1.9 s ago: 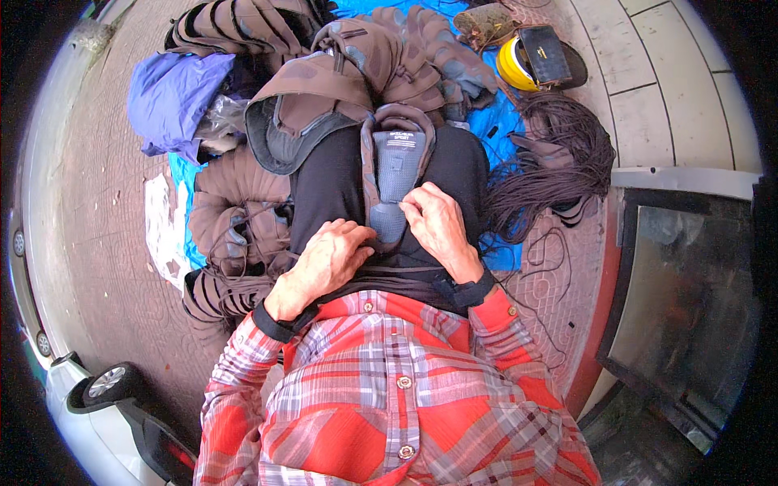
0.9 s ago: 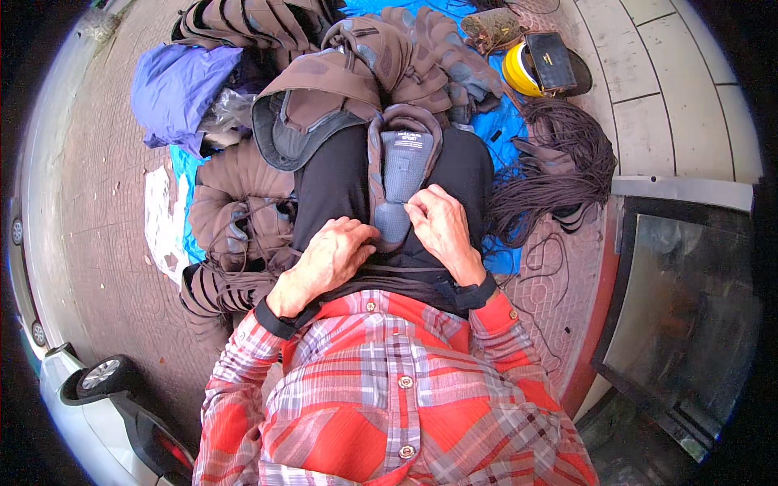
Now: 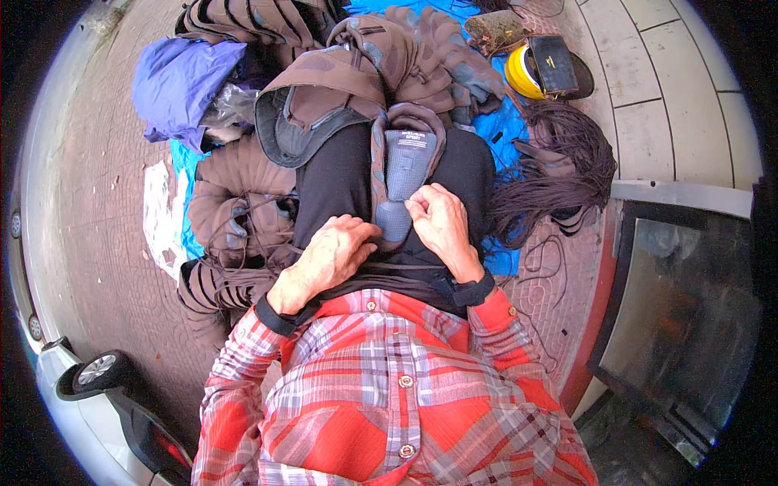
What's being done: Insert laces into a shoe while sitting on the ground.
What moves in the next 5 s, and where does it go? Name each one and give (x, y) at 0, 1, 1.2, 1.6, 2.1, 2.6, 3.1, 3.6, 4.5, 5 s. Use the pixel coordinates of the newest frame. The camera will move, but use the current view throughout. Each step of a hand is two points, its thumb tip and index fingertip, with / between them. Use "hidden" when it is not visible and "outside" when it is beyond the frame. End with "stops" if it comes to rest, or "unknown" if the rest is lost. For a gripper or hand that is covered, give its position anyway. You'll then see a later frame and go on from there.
left hand: (372, 248)/(375, 234) (388, 201)/(388, 198) (396, 200)/(393, 201) (391, 200)/(387, 196) (392, 203)/(387, 200) (392, 203)/(387, 200) (390, 206)/(389, 198) (380, 208)/(382, 194) (86, 208)/(83, 201) (95, 241)/(96, 246)
right hand: (411, 204)/(417, 206) (418, 206)/(421, 208) (417, 207)/(419, 207) (415, 207)/(417, 209) (412, 209)/(416, 211) (411, 210)/(414, 210) (409, 207)/(412, 205) (409, 209)/(402, 194) (556, 268)/(556, 269) (577, 292)/(577, 292)

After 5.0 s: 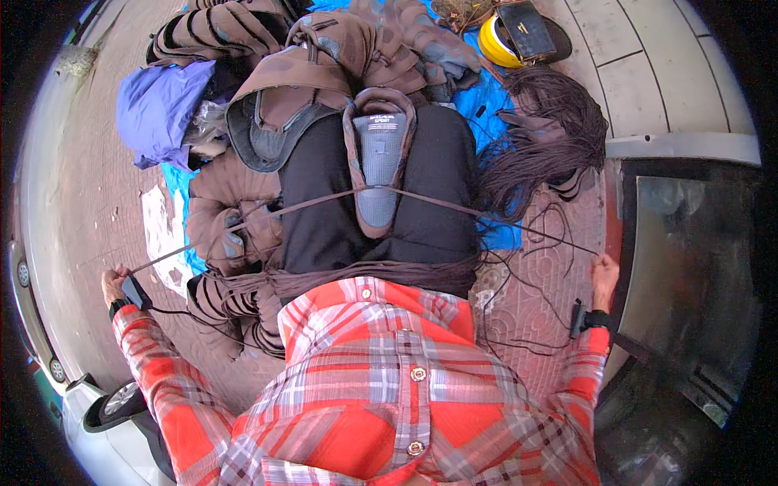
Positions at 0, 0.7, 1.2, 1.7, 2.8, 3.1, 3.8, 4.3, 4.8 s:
dark brown shoelace: (377, 187) (408, 169) (396, 178) (404, 191) (394, 187) (394, 184) (400, 178) stops
left hand: (116, 265)/(118, 269) (412, 185)/(421, 179) (408, 193)/(408, 197) (393, 204)/(397, 197) (380, 181)/(391, 183) (379, 180)/(393, 180) (397, 179)/(395, 176) (398, 178)/(393, 174) (395, 180)/(391, 171)
right hand: (591, 262)/(592, 261) (426, 188)/(424, 179) (413, 205)/(419, 183) (422, 180)/(422, 177) (409, 195)/(413, 188) (406, 196)/(410, 189) (406, 189)/(409, 188) (408, 189)/(410, 192) (414, 187)/(409, 183)

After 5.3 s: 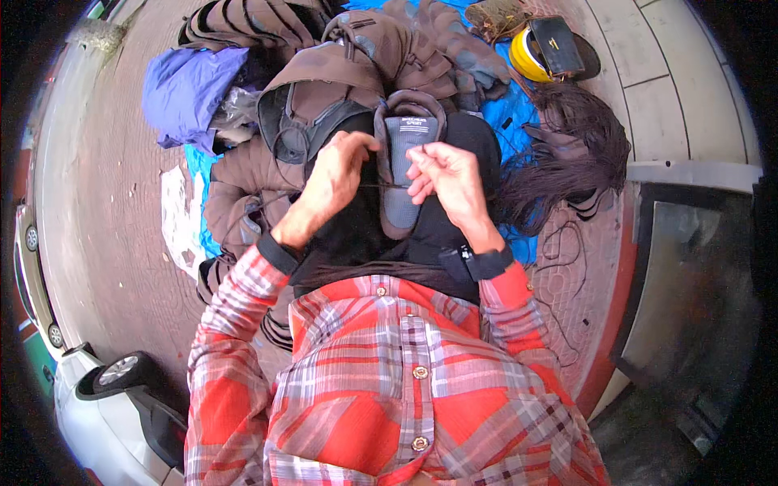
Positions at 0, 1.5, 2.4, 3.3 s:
dark brown shoelace: (391, 186) (398, 183) (426, 195) (399, 194)
left hand: (361, 151)/(372, 144) (373, 169)/(372, 153) (417, 155)/(424, 154) (393, 237)/(410, 213)
right hand: (416, 152)/(409, 164) (403, 126)/(411, 122) (418, 150)/(413, 138) outside/(413, 19)

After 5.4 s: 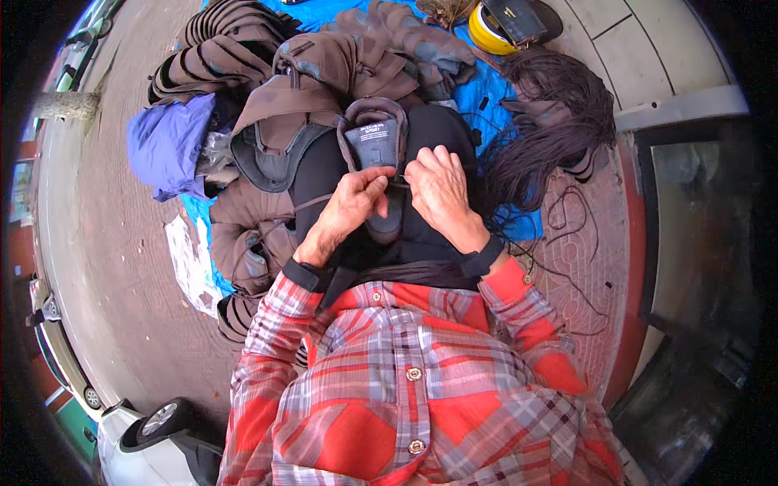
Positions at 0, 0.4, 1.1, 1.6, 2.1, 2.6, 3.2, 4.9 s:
dark brown shoelace: (397, 182) (397, 180) (365, 191) (370, 190) (290, 217) (369, 199) (367, 207) (389, 164)
left hand: (385, 178)/(392, 174) (391, 174)/(396, 169) (341, 192)/(343, 194) (204, 198)/(206, 191) (94, 214)/(97, 195) (346, 182)/(345, 180) (358, 181)/(353, 183) (341, 184)/(340, 170)
right hand: (414, 183)/(416, 179) (413, 185)/(411, 176) (398, 184)/(399, 179) (433, 200)/(437, 191) (336, 211)/(340, 205) (384, 183)/(380, 168) (373, 187)/(364, 167) (610, 95)/(603, 77)

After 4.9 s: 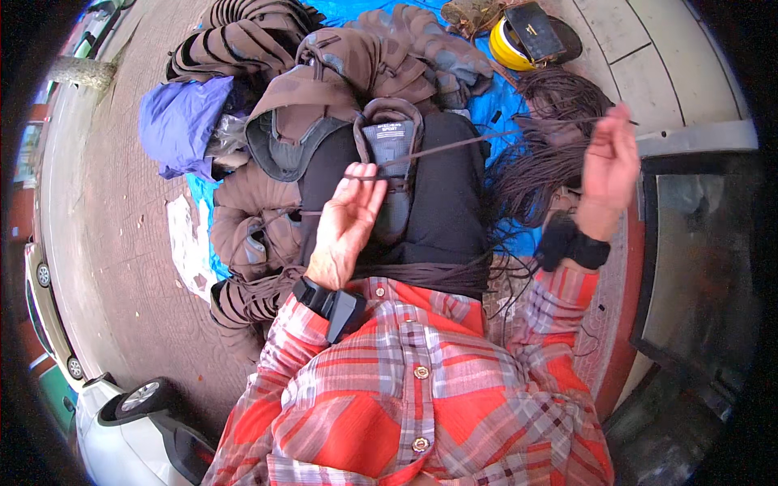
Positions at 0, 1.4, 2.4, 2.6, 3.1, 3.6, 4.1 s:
dark brown shoelace: (401, 164) (404, 169) (382, 173) (380, 172) (383, 175) (351, 185) (391, 180)
left hand: (351, 179)/(352, 165) (387, 171)/(387, 156) (338, 135)/(336, 130) (339, 160)/(341, 159) (239, 146)/(244, 143) (239, 56)/(273, 59) (383, 140)/(399, 124)
right hand: (621, 120)/(616, 101) (430, 161)/(430, 159) (404, 174)/(405, 162) (402, 172)/(406, 161) (429, 206)/(437, 188) (277, 6)/(269, 16) (438, 154)/(434, 144)

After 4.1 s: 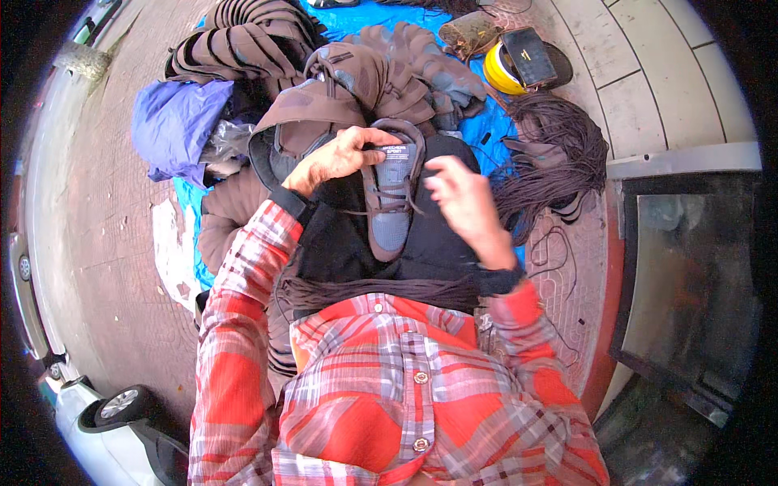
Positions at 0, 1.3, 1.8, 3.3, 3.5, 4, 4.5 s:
dark brown shoelace: (390, 199) (391, 197) (382, 203) (368, 184) (355, 189) (324, 207) (358, 217)
left hand: (385, 159)/(400, 145) (378, 182)/(401, 146) (376, 163)/(393, 148) (305, 193)/(305, 203) (294, 204)/(300, 213) (233, 220)/(235, 217) (310, 184)/(312, 167)
right hand: (441, 177)/(437, 167) (403, 174)/(410, 163) (385, 188)/(384, 177) (402, 181)/(405, 181) (394, 182)/(394, 172) (354, 210)/(363, 206) (318, 280)/(320, 270)

